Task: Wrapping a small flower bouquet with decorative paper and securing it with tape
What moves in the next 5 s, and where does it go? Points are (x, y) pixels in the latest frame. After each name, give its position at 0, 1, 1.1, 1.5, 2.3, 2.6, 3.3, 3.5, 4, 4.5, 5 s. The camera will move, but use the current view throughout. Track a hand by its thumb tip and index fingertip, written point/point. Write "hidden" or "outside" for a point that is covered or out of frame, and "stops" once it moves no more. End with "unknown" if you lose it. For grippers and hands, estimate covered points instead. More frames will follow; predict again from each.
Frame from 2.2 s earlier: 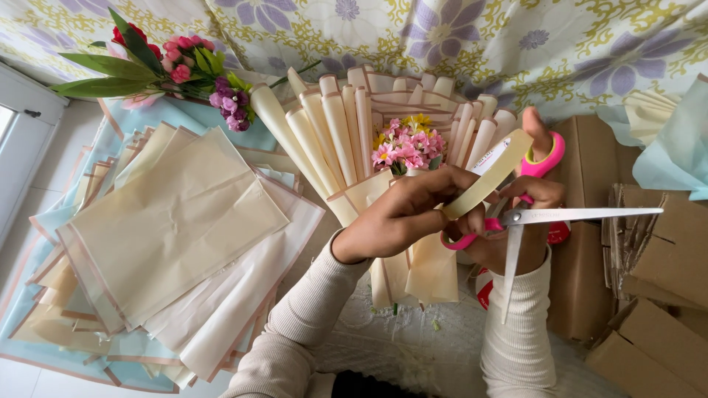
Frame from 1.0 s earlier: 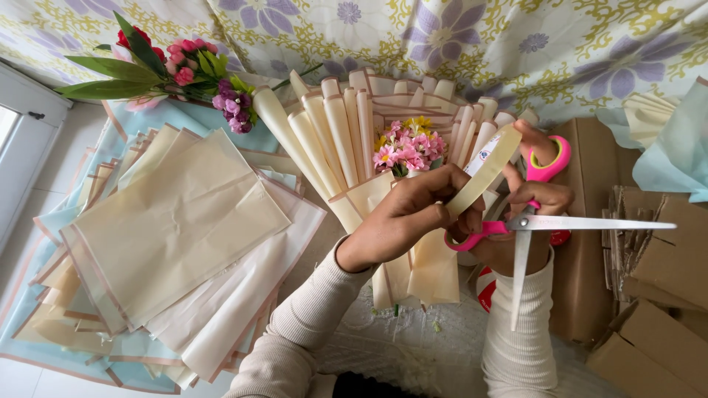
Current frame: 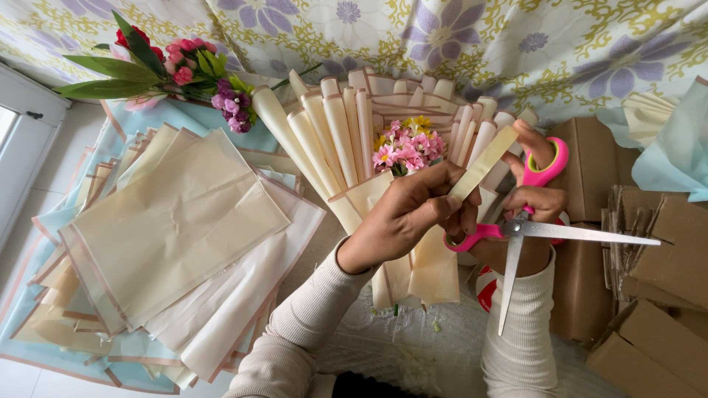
pink-handled scissors: (517, 228) (596, 184) (594, 182) (591, 185) (625, 216) (546, 233) (552, 235) (567, 234) (578, 232) (580, 224) (572, 226)
roll of clear tape: (482, 165) (498, 194) (496, 191) (488, 193) (485, 159) (452, 152) (430, 155) (434, 156) (438, 157) (416, 151) (430, 161)
left hand: (461, 201)/(480, 198) (456, 212)/(462, 189) (457, 209)/(460, 191) (447, 219)/(446, 200) (467, 204)/(459, 187) (462, 201)/(452, 180) (466, 205)/(458, 192) (468, 208)/(460, 197) (468, 207)/(460, 195) (461, 196)/(440, 183) (464, 207)/(446, 194)
right hand: (479, 225)/(494, 217) (542, 210)/(564, 165) (538, 206)/(565, 164) (525, 204)/(559, 165) (534, 180)/(602, 191) (464, 186)/(518, 202) (467, 185)/(518, 205) (468, 194)/(526, 202) (481, 196)/(542, 197) (479, 206)/(537, 196) (475, 194)/(539, 193)

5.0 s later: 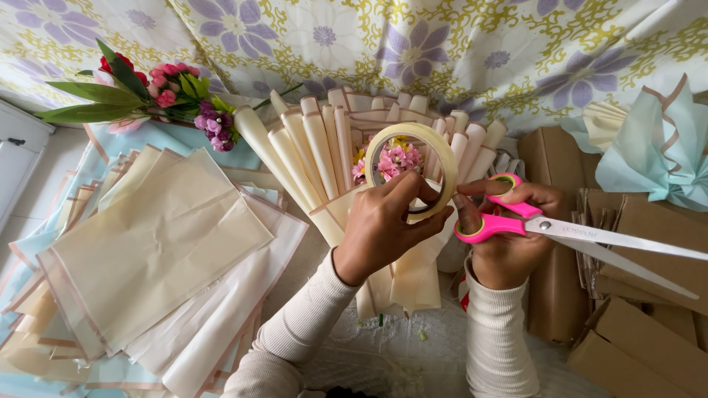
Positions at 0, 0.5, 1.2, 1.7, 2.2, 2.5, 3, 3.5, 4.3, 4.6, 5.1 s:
pink-handled scissors: (543, 226) (544, 220) (504, 254) (439, 256) (441, 248) (446, 216) (396, 272) (385, 280) (413, 271) (402, 289) (354, 275)
roll of clear tape: (410, 170) (428, 211) (365, 271) (332, 292) (322, 292) (320, 294) (312, 309) (297, 319) (292, 310) (311, 294) (309, 266)
left hand: (444, 213)/(427, 201) (450, 258)/(463, 178) (400, 255)/(392, 215) (374, 288)/(371, 226) (375, 284)/(373, 222) (373, 290)/(379, 233) (350, 293)/(351, 221) (333, 291)/(341, 236) (334, 282)/(346, 227) (329, 262)/(320, 190) (309, 238)/(267, 178)
right hand: (454, 200)/(512, 197) (463, 207)/(504, 198) (424, 216)/(475, 212) (380, 230)/(422, 220) (386, 223)/(426, 218) (378, 208)/(428, 194) (430, 333)/(427, 277) (419, 326)/(423, 289) (442, 313)/(443, 293) (448, 337)/(430, 310) (307, 298)/(357, 241)

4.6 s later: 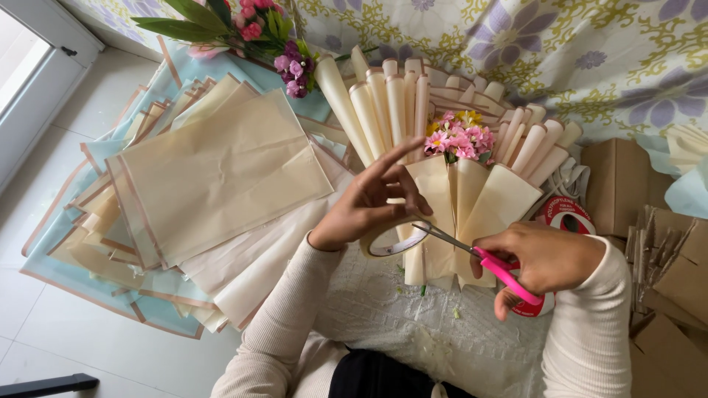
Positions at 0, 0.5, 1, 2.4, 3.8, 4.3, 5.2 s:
pink-handled scissors: (475, 252) (454, 220) (448, 223) hidden (306, 200) stops
roll of clear tape: (395, 237) (409, 208) (387, 239) (327, 203) stops
pleated cream wrapping paper: (487, 210) (487, 210) (487, 210) (487, 210) (476, 197) (472, 197) (469, 194)
strip of clear tape: hidden (413, 164) (414, 180) (341, 189) (490, 228) (469, 241) (455, 248)
left hand: (414, 211)/(419, 140) (413, 180)/(384, 113) (402, 184)/(353, 98) (325, 193)/(299, 130) (471, 255)/(494, 200) (448, 259)/(493, 201) (443, 261)/(493, 204)
right hand: (498, 309)/(484, 282) (381, 243)/(442, 198) (415, 268)/(418, 229) (373, 194)/(351, 190) (498, 233)/(502, 220) (471, 248)/(482, 235) (456, 250)/(460, 237)

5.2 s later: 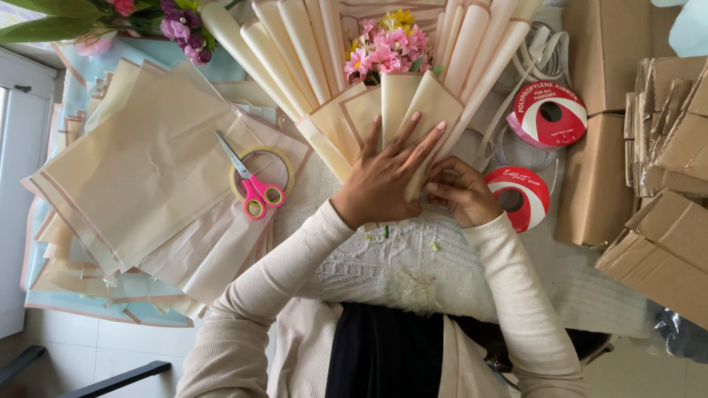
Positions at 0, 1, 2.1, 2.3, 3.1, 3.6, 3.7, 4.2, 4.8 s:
strip of clear tape: (427, 186) (424, 188) (422, 185) (422, 186) (434, 197) (423, 216) (422, 213) (422, 214) hidden
left hand: (406, 207)/(441, 128) (407, 208)/(441, 126) (413, 208)/(442, 128) (413, 211)/(442, 130) (416, 193)/(439, 129) stops
right hand: (428, 188)/(431, 173) (423, 188)/(428, 178) (422, 186)/(435, 168) (425, 186)/(437, 175) (423, 212)/(431, 184) (432, 219)/(422, 217) (432, 214)/(421, 213) (431, 218)/(426, 211) (416, 215)/(416, 215)

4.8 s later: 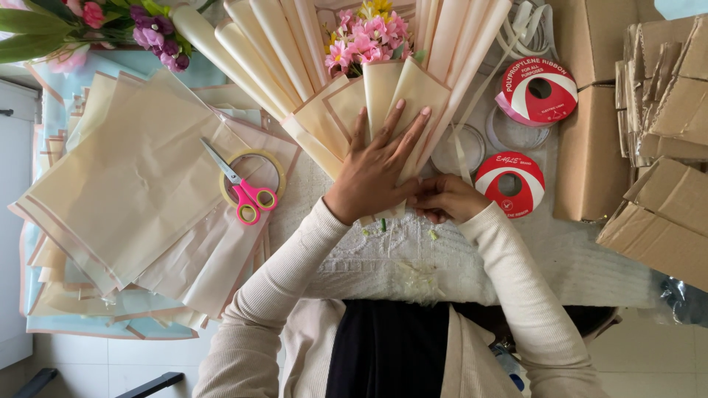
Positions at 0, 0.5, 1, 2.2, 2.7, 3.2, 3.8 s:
left hand: (412, 184)/(426, 114) (409, 172)/(425, 114) (408, 174)/(426, 116) (411, 167)/(422, 113) (396, 157)/(426, 108) (381, 176)/(405, 139) (364, 197)/(382, 163)
right hand: (412, 203)/(412, 203) (412, 209)/(410, 209) (413, 188)/(415, 178) (426, 191)/(429, 177) (452, 110)/(455, 84) (404, 148)/(411, 136) (373, 187)/(374, 178)

